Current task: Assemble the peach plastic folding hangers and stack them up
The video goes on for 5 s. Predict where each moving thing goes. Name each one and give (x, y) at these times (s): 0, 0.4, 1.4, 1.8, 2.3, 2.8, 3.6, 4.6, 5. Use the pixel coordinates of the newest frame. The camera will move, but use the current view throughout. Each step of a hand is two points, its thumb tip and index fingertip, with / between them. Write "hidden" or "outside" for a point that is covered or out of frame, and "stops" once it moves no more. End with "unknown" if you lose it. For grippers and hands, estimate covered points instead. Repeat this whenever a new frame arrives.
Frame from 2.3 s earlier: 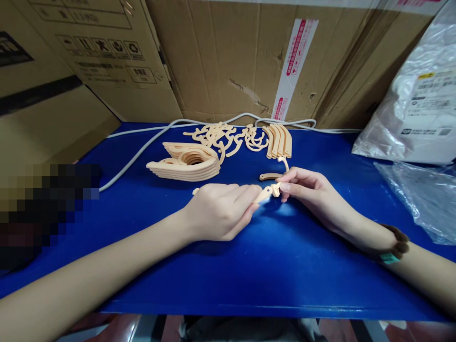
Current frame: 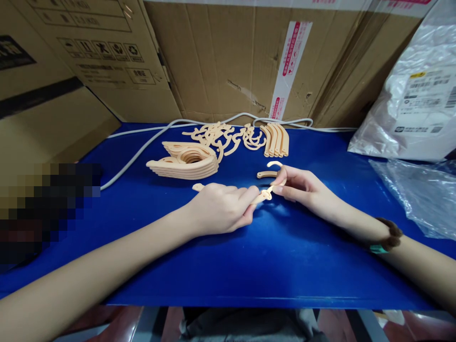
peach plastic hanger arm: (257, 199) (259, 202) (251, 199) (233, 202) (225, 205) (224, 205) (223, 205) (219, 208) (220, 209)
peach plastic hanger hook: (280, 169) (283, 168) (278, 160) (250, 151) (245, 154) (248, 154) (249, 154) (251, 161) (252, 161)
peach plastic hanger arm: (269, 174) (269, 174) (269, 174) (280, 175) (266, 182) (263, 192) (265, 193) (259, 192) (259, 193)
left hand: (253, 202)/(249, 202) (256, 204)/(247, 204) (255, 204)/(261, 197) (254, 178)/(254, 187) (252, 178)/(255, 182) (252, 178)/(254, 181) (251, 178)/(258, 177) (250, 180)/(257, 185) (251, 182)/(258, 187)
right hand: (272, 188)/(280, 192) (275, 188)/(282, 193) (275, 190)/(268, 182) (280, 179)/(277, 169) (274, 184)/(269, 182) (271, 195)/(263, 192) (267, 200)/(268, 201) (269, 197)/(258, 184) (266, 201)/(256, 184)

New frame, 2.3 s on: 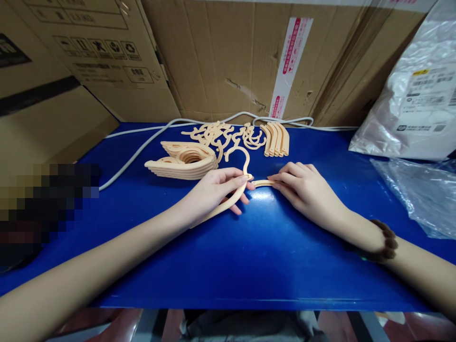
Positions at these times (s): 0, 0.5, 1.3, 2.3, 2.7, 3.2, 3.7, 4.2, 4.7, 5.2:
peach plastic hanger arm: (224, 206) (223, 206) (223, 206) (219, 209) (219, 210) (222, 209) (223, 208) (223, 207) (224, 207) (188, 193)
peach plastic hanger hook: (245, 154) (247, 154) (249, 153) (251, 161) (252, 161) (252, 157) (251, 156) (249, 157) (250, 159) (267, 168)
peach plastic hanger arm: (266, 182) (263, 193) (265, 193) (260, 192) (259, 194) (260, 195) (260, 195) (260, 194) (260, 193) (268, 202)
left hand: (252, 178)/(255, 183) (252, 178)/(255, 181) (250, 178)/(258, 177) (250, 180)/(257, 185) (251, 182)/(258, 187) (252, 183)/(259, 184) (251, 181)/(258, 183) (251, 179)/(258, 182) (252, 183)/(255, 191) (248, 195)/(242, 199)
right hand: (274, 184)/(270, 182) (271, 195)/(263, 192) (268, 201)/(268, 201) (270, 197)/(258, 184) (266, 201)/(256, 184) (265, 206)/(256, 187) (264, 204)/(255, 191) (264, 202)/(255, 191) (264, 201)/(255, 191) (264, 209)/(259, 196)

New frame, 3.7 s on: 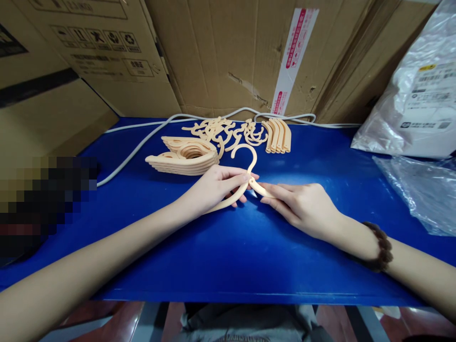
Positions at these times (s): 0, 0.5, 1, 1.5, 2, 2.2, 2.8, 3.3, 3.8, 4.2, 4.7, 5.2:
peach plastic hanger arm: (224, 203) (225, 203) (226, 203) (189, 189) (192, 181) (192, 180) (193, 179) (194, 180) (264, 203) (272, 203) stops
peach plastic hanger hook: (253, 152) (251, 153) (253, 154) (269, 164) (273, 167) (273, 168) (275, 174) (275, 171) (279, 166) (275, 175) stops
peach plastic hanger arm: (261, 191) (262, 190) (261, 190) (270, 198) (278, 192) (283, 187) (282, 180) (287, 168) (280, 157) (269, 165) stops
left hand: (253, 177)/(260, 179) (253, 175)/(260, 178) (255, 179)/(256, 187) (250, 191)/(244, 195) (254, 198)/(241, 194) (255, 200)/(240, 195) (257, 206)/(244, 200) (258, 204)/(245, 198) (258, 213)/(255, 205) (256, 208)/(252, 202) (256, 204)/(256, 197) (239, 143)/(237, 140)
right hand: (266, 200)/(257, 187) (266, 198)/(257, 188) (266, 197)/(257, 187) (266, 205)/(260, 192) (263, 202)/(275, 187) (263, 202)/(269, 165) (265, 202)/(266, 157) (273, 198)/(263, 189) (277, 181)/(278, 181) (291, 175)/(277, 179) stops

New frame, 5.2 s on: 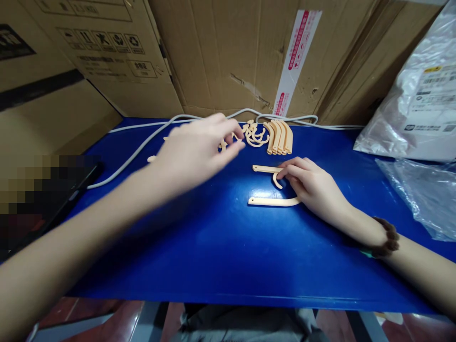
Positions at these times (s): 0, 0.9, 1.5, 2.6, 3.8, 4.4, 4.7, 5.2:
peach plastic hanger arm: (274, 202) (262, 202) (261, 203) (263, 195) (262, 194) stops
peach plastic hanger hook: (276, 178) (276, 178) (278, 174) (281, 174) (283, 172) stops
peach plastic hanger arm: (271, 169) (274, 171) (294, 171) (290, 167) (292, 162) (294, 159) (292, 159) (290, 162)
small curved peach hanger end clip: hidden (217, 107) hidden (244, 207) (251, 185) (250, 186) (244, 189) (245, 191)
left hand: (241, 144)/(239, 141) (226, 111)/(212, 114) (271, 181)/(265, 168) (246, 205)/(235, 216) (250, 185)/(238, 195) (248, 186)/(238, 196) (252, 196)/(236, 199) (253, 197)/(235, 192)
right hand: (291, 176)/(279, 181) (270, 205)/(270, 196) (268, 209)/(269, 204) (269, 203)/(266, 194) (270, 200)/(261, 188) (272, 195)/(260, 183) (272, 198)/(260, 183) (270, 199)/(258, 186)

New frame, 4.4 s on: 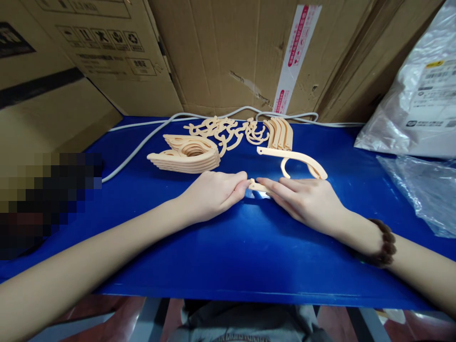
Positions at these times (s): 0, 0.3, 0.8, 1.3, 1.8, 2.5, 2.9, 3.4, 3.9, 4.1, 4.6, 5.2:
peach plastic hanger arm: (261, 188) (260, 190) (259, 190) (260, 193) (263, 196) (261, 197) (259, 196) (257, 195) (256, 196) (256, 196) (258, 202) (260, 196)
peach plastic hanger hook: (284, 164) (283, 165) (281, 166) (278, 169) (275, 174) (277, 172) (281, 169) (279, 169) (278, 169) (278, 168) (275, 171) (274, 164)
peach plastic hanger arm: (294, 155) (292, 155) (290, 158) (287, 161) (282, 168) (285, 164) (291, 159) (289, 160) (287, 159) (287, 159) (282, 161) (283, 154)
small curved peach hanger end clip: (250, 182) (243, 186) (244, 188) (246, 190) (247, 195) (247, 195) (245, 193) (244, 194) hidden hidden hidden hidden
left hand: (247, 182)/(238, 193) (252, 193)/(236, 195) (252, 193)/(235, 189) (252, 192)/(233, 190) (250, 195)/(231, 196) (249, 197)/(234, 197) (247, 193)/(232, 196) (247, 195)/(232, 196) (245, 195)/(232, 197) (246, 196)/(231, 198) (253, 208)/(233, 199) (250, 196)/(240, 198)
right hand: (272, 192)/(260, 179) (271, 194)/(259, 180) (269, 196)/(257, 183) (269, 199)/(260, 188) (269, 203)/(257, 192) (270, 202)/(258, 191) (275, 197)/(261, 188) (272, 198)/(260, 190) (271, 197)/(260, 189) (273, 198)/(259, 189) (271, 201)/(257, 192) (267, 204)/(262, 188)

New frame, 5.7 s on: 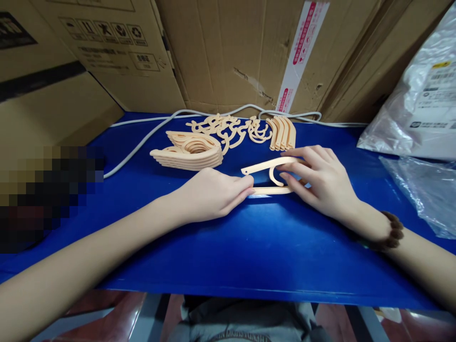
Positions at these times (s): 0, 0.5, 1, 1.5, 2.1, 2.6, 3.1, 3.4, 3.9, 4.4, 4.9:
peach plastic hanger arm: (271, 190) (270, 206) (266, 204) (264, 202) (264, 203) (265, 202) (267, 201) (267, 201) (266, 201) (265, 196) (254, 195)
peach plastic hanger hook: (273, 171) (271, 170) (274, 160) (276, 160) (276, 160) (275, 160) (275, 161) (275, 161) (273, 162) (270, 163) (264, 178)
peach plastic hanger arm: (271, 163) (273, 159) (281, 151) (283, 155) (283, 156) (282, 155) (282, 156) (282, 156) (280, 157) (277, 159) (272, 176)
small curved peach hanger end clip: hidden (209, 168) (260, 173) (263, 175) (264, 178) (268, 185) (271, 187) (273, 188) (274, 192) (265, 182) (257, 173)
left hand: (250, 190)/(240, 193) (241, 199)/(245, 201) (247, 186)/(256, 189) (229, 185)/(262, 189) (255, 207)/(260, 195) (254, 204)/(264, 197) (253, 203)/(268, 196) (255, 202)/(270, 193) (255, 201)/(269, 191) (255, 195)/(271, 184) (246, 182)/(255, 161)
right hand: (284, 176)/(280, 172) (283, 175)/(280, 174) (285, 171)/(282, 169) (284, 173)/(280, 168) (283, 174)/(277, 165) (282, 173)/(278, 166) (281, 175)/(277, 168) (281, 176)/(277, 169) (280, 176)/(277, 170) (279, 178)/(276, 175) (268, 199)/(274, 196)

